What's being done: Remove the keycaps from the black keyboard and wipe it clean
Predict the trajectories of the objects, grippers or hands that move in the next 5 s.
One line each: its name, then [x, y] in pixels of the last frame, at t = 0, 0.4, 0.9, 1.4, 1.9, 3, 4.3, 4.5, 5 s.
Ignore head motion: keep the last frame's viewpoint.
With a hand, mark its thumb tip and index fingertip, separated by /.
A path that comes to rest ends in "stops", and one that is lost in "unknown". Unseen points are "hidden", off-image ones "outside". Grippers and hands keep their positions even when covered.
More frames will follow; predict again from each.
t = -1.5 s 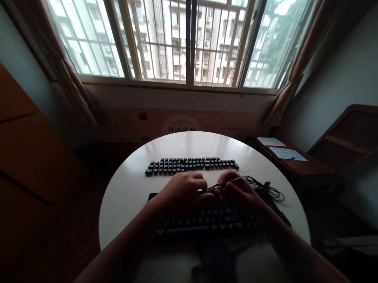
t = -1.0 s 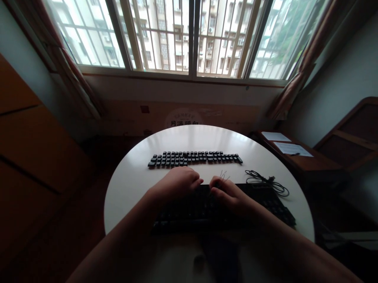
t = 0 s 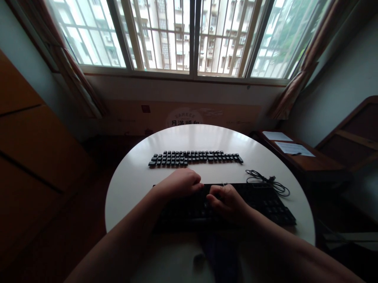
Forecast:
wire keycap puller: [219, 192] [220, 186] [220, 187] [213, 202] [215, 200] [229, 187] [229, 179] stops
black keycap: hidden hidden hidden hidden hidden [213, 186] [184, 147] [186, 128] [193, 116]
left hand: [202, 186]/[193, 191] [201, 186]/[193, 190] [201, 187]/[193, 191] [202, 187]/[193, 191] [203, 190]/[195, 193] [211, 195]/[213, 192] [183, 143]/[186, 151] [189, 125]/[185, 137] [197, 116]/[194, 120]
right hand: [207, 197]/[214, 205] [208, 189]/[216, 198] [208, 191]/[214, 201] [205, 203]/[217, 208] [207, 197]/[217, 207] [216, 182]/[221, 192] [224, 170]/[225, 180] stops

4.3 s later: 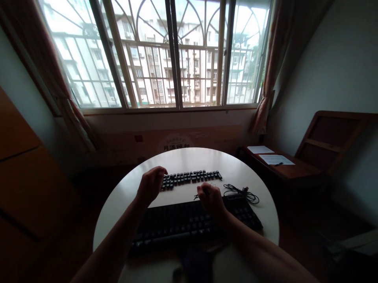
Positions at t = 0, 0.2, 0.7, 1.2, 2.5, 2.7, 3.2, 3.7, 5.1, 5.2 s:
black keycap: [165, 173] [165, 158] [173, 147] [175, 177] [176, 190] [176, 189] [175, 187] [175, 186] hidden hidden
left hand: [163, 170]/[167, 176] [166, 157]/[164, 165] [176, 147]/[175, 150] [174, 180]/[178, 176] [175, 192]/[181, 190] [176, 192]/[178, 190] [175, 188]/[177, 188] [175, 188]/[177, 186] [188, 200]/[179, 201] [189, 201]/[179, 202]
right hand: [198, 188]/[200, 197] [197, 189]/[200, 198] [197, 189]/[201, 198] [196, 191]/[200, 200] [196, 192]/[201, 203] [197, 192]/[202, 202] [196, 192]/[201, 202] [195, 193]/[201, 203] [192, 202]/[200, 210] [191, 203]/[198, 211]

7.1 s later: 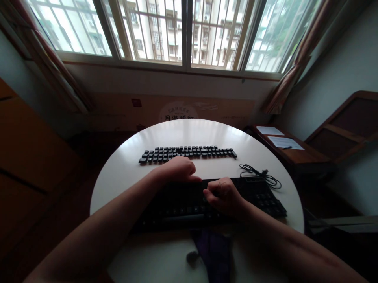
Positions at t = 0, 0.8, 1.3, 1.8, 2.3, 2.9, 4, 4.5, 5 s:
wire keycap puller: [213, 195] [226, 177] [219, 177] [219, 175] [222, 173] [223, 175] [201, 161] [199, 160] [243, 161]
black keycap: hidden [211, 180] [200, 174] [199, 168] [192, 158] [191, 169] [189, 163] [186, 162] [187, 161]
left hand: [200, 181]/[186, 180] [197, 178]/[186, 176] [201, 179]/[204, 179] [200, 172]/[203, 170] [191, 160]/[194, 159] [188, 160]/[186, 161] [157, 129]/[154, 142] stops
right hand: [204, 192]/[218, 201] [217, 169]/[221, 182] [210, 173]/[210, 181] [210, 170]/[211, 178] [213, 167]/[216, 178] [217, 166]/[216, 178] [190, 165]/[188, 164] [186, 162]/[185, 161] [248, 149]/[227, 163]

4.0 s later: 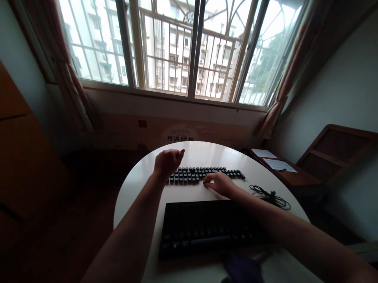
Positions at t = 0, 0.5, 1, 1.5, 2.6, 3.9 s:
wire keycap puller: [217, 180] [215, 179] [264, 179] [254, 201] [248, 205] [252, 207]
left hand: [183, 151]/[178, 162] [183, 151]/[178, 161] [185, 152]/[179, 162] [210, 182]/[197, 185] [220, 223]/[211, 223] [221, 222]/[212, 224]
right hand: [207, 184]/[204, 184] [203, 182]/[201, 181] [268, 169]/[248, 182] [249, 203]/[247, 203] [239, 199]/[243, 210] [246, 199]/[247, 211]

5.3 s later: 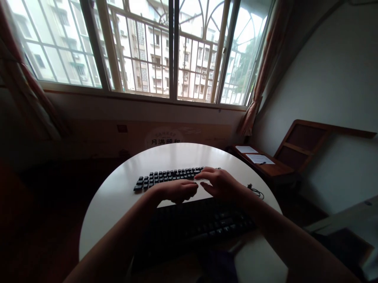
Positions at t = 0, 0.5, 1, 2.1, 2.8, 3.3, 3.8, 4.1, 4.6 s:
wire keycap puller: [208, 180] [195, 167] [200, 180] [199, 179] [200, 164] [233, 177] [232, 203] [229, 204] [231, 210]
black keycap: [197, 184] [184, 174] [189, 185] [187, 183] stops
left hand: [202, 187]/[191, 195] [188, 169]/[180, 183] [178, 165]/[166, 176] [173, 163]/[164, 174] [172, 162]/[163, 173] [173, 160]/[164, 171] [192, 191]/[181, 195] [193, 201]/[183, 201] [194, 203]/[184, 202]
right hand: [203, 184]/[194, 181] [185, 177]/[184, 174] [191, 188]/[189, 187] [190, 184]/[188, 182] [191, 162]/[191, 166] [232, 181]/[226, 180] [228, 199]/[228, 205] [225, 199]/[226, 206] [224, 208]/[226, 216]

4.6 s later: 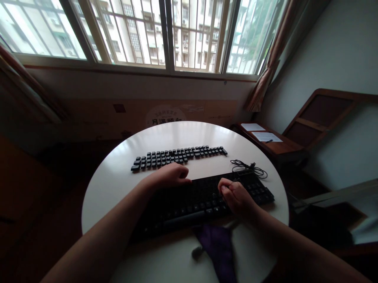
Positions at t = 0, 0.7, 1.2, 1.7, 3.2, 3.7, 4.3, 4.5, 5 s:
wire keycap puller: [228, 189] [257, 167] [195, 141] [193, 142] [202, 148] [200, 154] stops
black keycap: hidden [234, 168] [186, 155] [184, 154] [193, 152] [191, 161] stops
left hand: [190, 183]/[179, 181] [190, 181]/[179, 181] [182, 156]/[176, 162] [185, 154]/[181, 161] [187, 181]/[179, 184] [185, 185]/[178, 187] [186, 183]/[176, 184] stops
right hand: [221, 188]/[222, 195] [254, 163]/[254, 167] [189, 148]/[190, 154] [185, 151]/[187, 158] [195, 158]/[194, 156] [193, 164]/[191, 163] [191, 163]/[189, 162] stops

